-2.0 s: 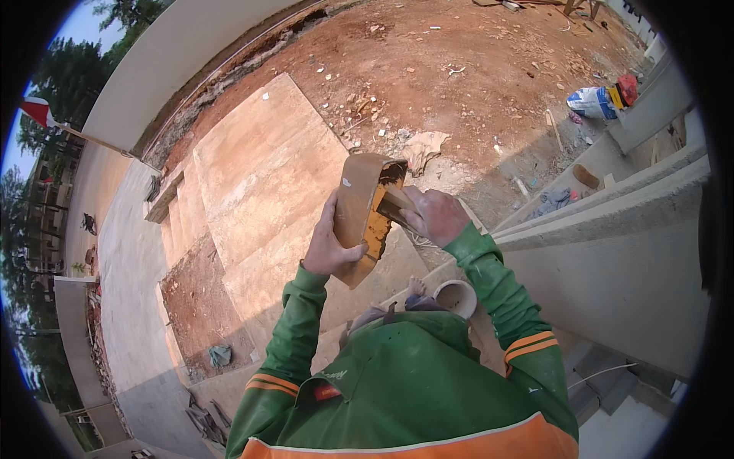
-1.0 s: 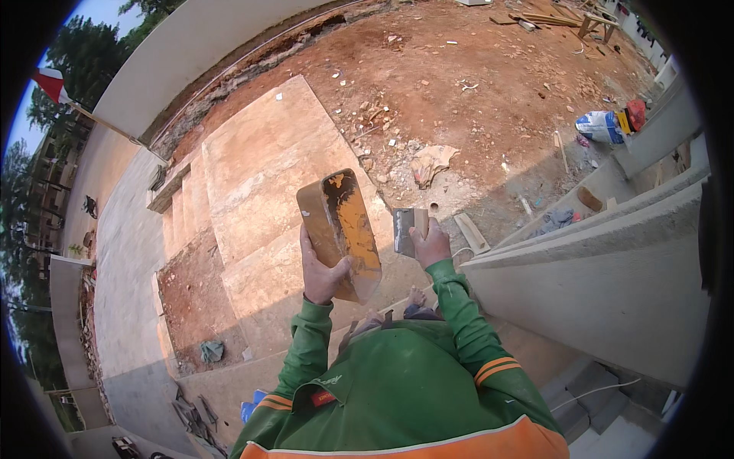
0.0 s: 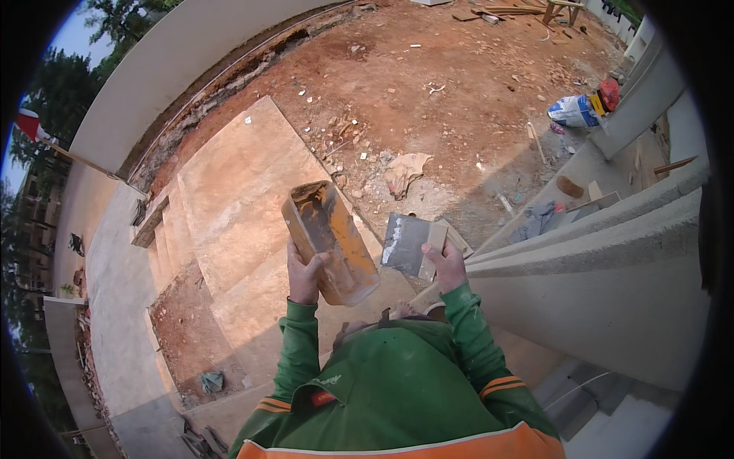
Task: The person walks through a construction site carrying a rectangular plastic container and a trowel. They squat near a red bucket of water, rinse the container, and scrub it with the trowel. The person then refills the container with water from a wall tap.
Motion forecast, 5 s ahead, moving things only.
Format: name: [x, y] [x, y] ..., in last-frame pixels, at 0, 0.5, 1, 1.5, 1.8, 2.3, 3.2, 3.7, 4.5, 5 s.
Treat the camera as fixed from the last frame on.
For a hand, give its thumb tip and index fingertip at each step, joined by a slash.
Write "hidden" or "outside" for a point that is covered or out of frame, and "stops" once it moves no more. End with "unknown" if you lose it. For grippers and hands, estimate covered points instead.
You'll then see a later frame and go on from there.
orange rectangular plastic container: [331, 242] [347, 196] [346, 131] [392, 75] [419, 47] [433, 20] outside outside outside outside
flat metal trowel with wooden grip: [413, 246] [401, 209] [375, 96] [452, 88] [432, 47] [441, 19] [482, 3] outside outside outside
left hand: [327, 256]/[307, 227] [326, 202]/[334, 190] [325, 127]/[341, 125] [386, 74]/[374, 63] [421, 50]/[405, 40] [431, 21]/[423, 16] outside outside outside outside
right hand: [425, 246]/[423, 236] [405, 224]/[410, 214] [378, 108]/[380, 95] [453, 87]/[460, 88] [433, 46]/[436, 47] [437, 19]/[442, 20] [486, 3]/[486, 4] outside outside outside

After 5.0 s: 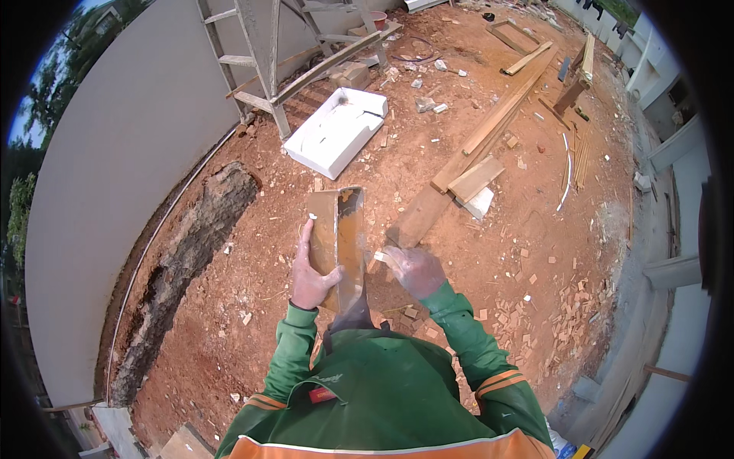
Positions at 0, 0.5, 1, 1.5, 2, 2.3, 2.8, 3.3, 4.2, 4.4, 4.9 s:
orange rectangular plastic container: [339, 246] [318, 109] [321, 148] [375, 77] [399, 28] [404, 17] [405, 5] [385, 15] [391, 0] outside outside
flat metal trowel with wooden grip: [374, 255] [460, 201] [459, 159] [484, 119] [485, 85] [484, 72] [481, 43] [459, 22] outside outside outside
left hand: [340, 269]/[309, 221] [322, 115]/[310, 92] [329, 148]/[317, 150] [371, 74]/[366, 76] [392, 24]/[392, 29] [402, 15]/[402, 19] [403, 4]/[403, 8] [383, 13]/[375, 17] [387, 0]/[384, 1] outside outside
right hand: [398, 264]/[399, 247] [468, 197]/[478, 199] [462, 155]/[467, 163] [485, 116]/[491, 124] [467, 84]/[471, 93] [485, 70]/[490, 74] [483, 41]/[485, 44] [460, 18]/[465, 23] outside outside outside

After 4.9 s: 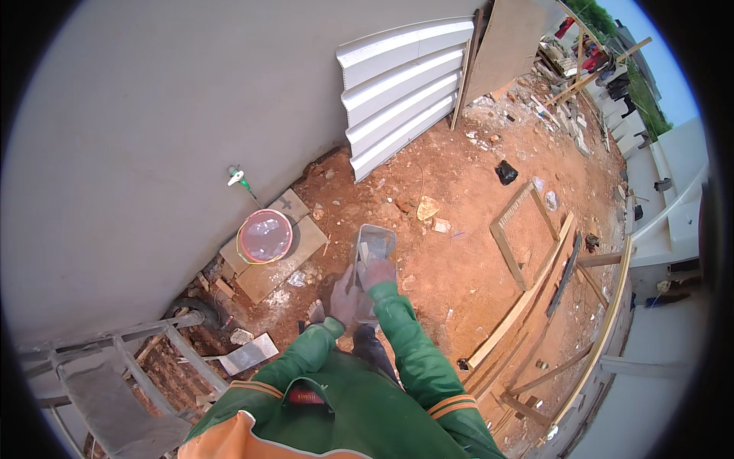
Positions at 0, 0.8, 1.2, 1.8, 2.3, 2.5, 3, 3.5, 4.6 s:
orange rectangular plastic container: [370, 264] [377, 284] [381, 296] [380, 296] [374, 279] [383, 287] [390, 288] [392, 290] [386, 282]
flat metal trowel with wooden grip: [365, 255] [405, 270] [397, 261] [399, 260] [372, 298] [399, 274] [409, 285] [414, 277] [416, 244]
left hand: [357, 289]/[351, 267] [360, 298]/[354, 273] [363, 307]/[363, 281] [357, 305]/[362, 280] [352, 292]/[354, 267] [361, 297]/[362, 272] [371, 299]/[368, 271] [370, 302]/[368, 274] [359, 288]/[363, 262]
right hand: [361, 263]/[374, 261] [400, 271]/[409, 276] [394, 266]/[405, 263] [395, 263]/[407, 258] [371, 298]/[383, 291] [400, 273]/[411, 271] [415, 277]/[422, 281] [419, 269]/[426, 270] [410, 247]/[417, 250]

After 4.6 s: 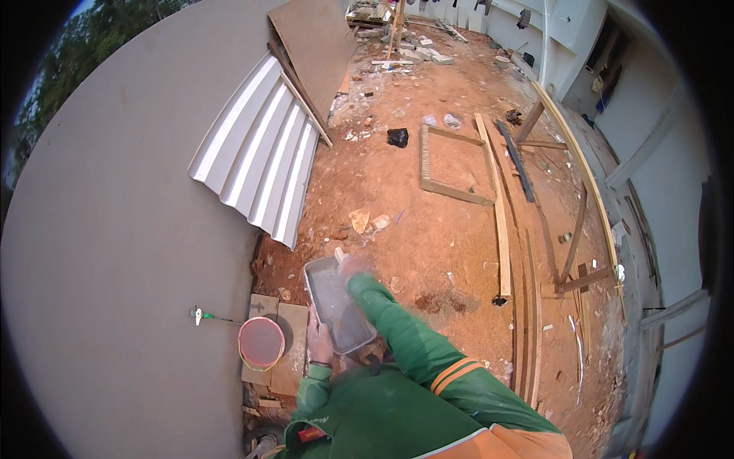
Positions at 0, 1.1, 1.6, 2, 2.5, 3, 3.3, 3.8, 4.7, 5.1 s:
orange rectangular plastic container: [338, 305] [337, 307] [324, 294] [331, 277] [341, 280] [331, 284] [331, 285] [308, 260] [261, 304] [280, 378]
flat metal trowel with wooden grip: [341, 259] [317, 270] [310, 315] [318, 294] [326, 252] [311, 273] [314, 252] [391, 269] [471, 356] [452, 314]
left hand: [322, 326]/[311, 306] [320, 318]/[320, 298] [294, 302]/[308, 296] [311, 297]/[314, 282] [320, 304]/[320, 277] [310, 304]/[312, 282] [309, 307]/[311, 277] [298, 277]/[289, 256] [279, 323]/[262, 313] [284, 393]/[277, 395]
right hand: [338, 266]/[346, 263] [325, 275]/[328, 271] [318, 321]/[320, 312] [319, 299]/[323, 292] [328, 257]/[331, 249] [323, 277]/[326, 270] [323, 255]/[324, 246] [396, 263]/[399, 258] [476, 349]/[478, 349] [453, 305]/[459, 303]

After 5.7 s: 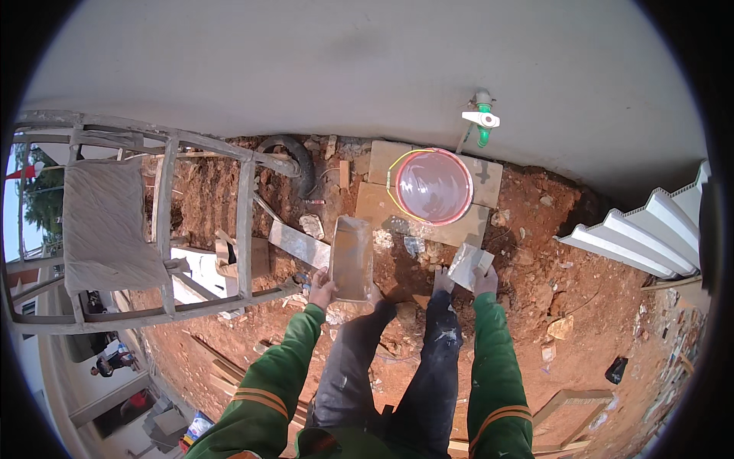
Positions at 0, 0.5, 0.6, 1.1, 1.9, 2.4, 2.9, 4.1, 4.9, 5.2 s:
orange rectangular plastic container: [351, 259] [381, 227] [385, 225] [401, 204] [388, 229] [394, 236] [393, 234] [398, 238] [391, 234] [389, 240]
flat metal trowel with wooden grip: [470, 266] [452, 187] [465, 183] [443, 165] [438, 170] [448, 167] hidden hidden hidden hidden
left hand: [333, 283]/[326, 268] [374, 248]/[364, 236] [376, 243]/[365, 232] [391, 212]/[387, 205] [370, 243]/[370, 232] [376, 245]/[374, 233] [376, 248]/[372, 234] [378, 242]/[379, 232] [374, 228]/[371, 217] [369, 223]/[365, 215]
right hand: [474, 267]/[476, 262] [446, 185]/[451, 182] [461, 180]/[466, 173] [436, 171]/[437, 159] [441, 189]/[448, 198] [399, 223]/[402, 215] [392, 257]/[396, 248] [410, 233]/[411, 224] [422, 226]/[415, 221] [426, 245]/[417, 237]

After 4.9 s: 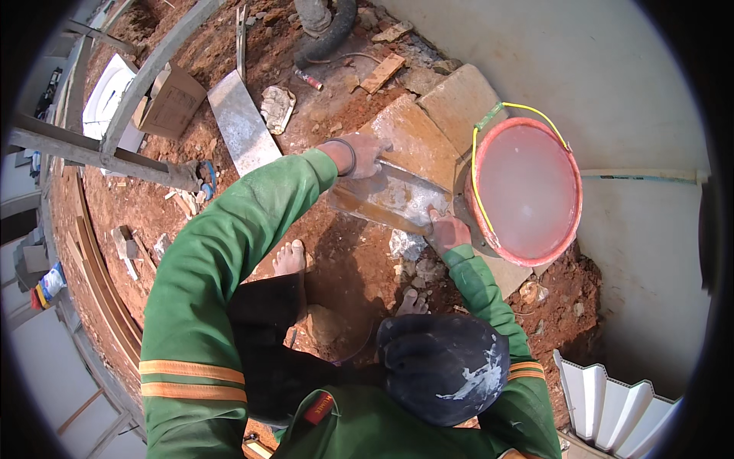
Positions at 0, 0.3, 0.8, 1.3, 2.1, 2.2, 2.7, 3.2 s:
orange rectangular plastic container: [390, 200] [381, 205] [405, 205] [411, 210] [423, 213] [423, 211] stops
left hand: [378, 169]/[385, 149] [385, 153]/[380, 139] [428, 160]/[405, 140] [442, 171]/[421, 145] [463, 171]/[438, 143] [462, 171]/[437, 142] [465, 169]/[436, 141] [460, 166]/[431, 139]
right hand: [438, 221]/[430, 208] [420, 250]/[414, 230] [415, 263]/[413, 231] [432, 261]/[438, 226] [432, 244]/[440, 221] [431, 247]/[439, 224] [426, 238]/[438, 203] [420, 234]/[433, 205]

